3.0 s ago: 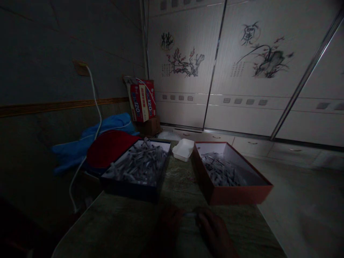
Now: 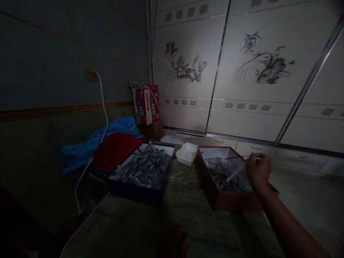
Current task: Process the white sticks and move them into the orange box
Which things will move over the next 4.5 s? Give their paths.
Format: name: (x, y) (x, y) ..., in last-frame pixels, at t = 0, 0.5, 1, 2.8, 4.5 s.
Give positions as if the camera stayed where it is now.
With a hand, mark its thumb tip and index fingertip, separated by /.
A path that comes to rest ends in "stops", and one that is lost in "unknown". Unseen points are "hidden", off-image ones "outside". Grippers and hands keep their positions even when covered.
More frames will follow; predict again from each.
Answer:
thin metal hand tool: (249, 156) (233, 187) (212, 215) (200, 229) (215, 225)
right hand: (252, 154)/(252, 154) (236, 182)/(230, 188) (212, 214)/(207, 213) (201, 223)/(196, 233) (218, 217)/(218, 231)

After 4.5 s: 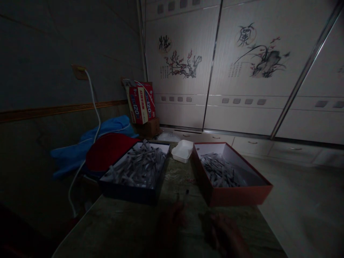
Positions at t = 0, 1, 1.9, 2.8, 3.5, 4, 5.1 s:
white stick: (184, 200) (185, 214) (186, 214) (185, 214) (186, 214) (186, 213) (183, 219)
thin metal hand tool: (210, 221) hidden (196, 218) (196, 218) (196, 218) (195, 218) (192, 225)
left hand: (182, 210)/(185, 206) (183, 211)/(185, 212) (181, 207)/(183, 213) (180, 207)/(183, 212) (180, 208)/(182, 212) stops

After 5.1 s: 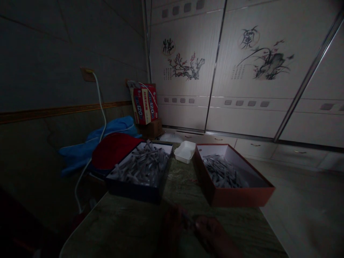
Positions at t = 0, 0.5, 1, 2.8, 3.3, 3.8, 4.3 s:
white stick: (186, 218) (186, 218) (198, 202) hidden hidden hidden hidden
white stick: hidden hidden hidden hidden (153, 159) (189, 210) (191, 213)
thin metal hand tool: (194, 224) (220, 216) hidden hidden hidden (207, 211) (208, 211)
left hand: (183, 207)/(184, 214) (188, 211)/(191, 220) (189, 212)/(190, 214) (144, 168)/(141, 169) (149, 171)/(148, 171) (180, 220)/(181, 219) (181, 218)/(180, 216)
right hand: (196, 220)/(196, 236) (220, 216)/(221, 229) (208, 211)/(207, 220) (200, 209)/(198, 218) (199, 210)/(197, 219) (210, 210)/(204, 213) (208, 207)/(206, 208)

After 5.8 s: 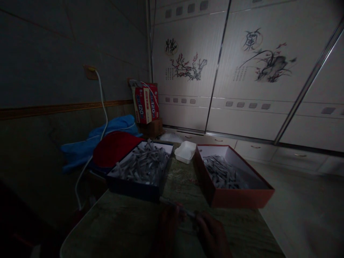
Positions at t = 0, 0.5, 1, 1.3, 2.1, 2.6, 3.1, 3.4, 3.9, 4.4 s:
white stick: (181, 209) (181, 208) (181, 208) (181, 209) (180, 208) (180, 208) (179, 208) (175, 206) stops
thin metal hand tool: (196, 219) (197, 218) (195, 219) (195, 218) (195, 219) (197, 219) (195, 218) (200, 213) (197, 215) (210, 221)
right hand: (196, 218)/(196, 228) (198, 216)/(196, 226) (196, 217)/(194, 223) (198, 217)/(194, 224) (197, 218)/(194, 224) (198, 216)/(195, 227) (198, 217)/(195, 224) (204, 212)/(201, 214) (200, 214)/(198, 216) (213, 221)/(212, 230)

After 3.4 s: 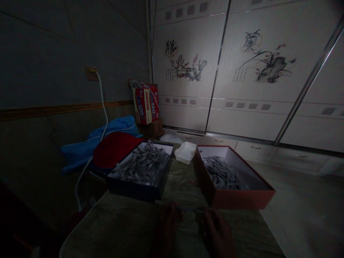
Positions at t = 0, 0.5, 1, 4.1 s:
thin metal hand tool: (200, 214) (198, 216) (210, 222) hidden
left hand: (175, 206)/(175, 206) (177, 205)/(176, 205) (174, 206)/(173, 205) (192, 240)/(191, 208)
right hand: (205, 213)/(201, 215) (200, 215)/(198, 217) (213, 222)/(213, 231) (217, 208)/(213, 205)

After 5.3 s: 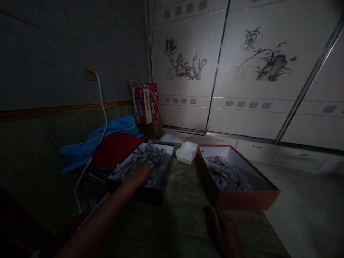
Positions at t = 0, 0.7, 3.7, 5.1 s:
white stick: hidden (185, 212) (193, 217) (190, 218)
thin metal hand tool: hidden hidden (204, 221) (198, 225)
left hand: (148, 172)/(152, 175) (175, 194)/(175, 198) (187, 211)/(187, 211) (183, 207)/(184, 214)

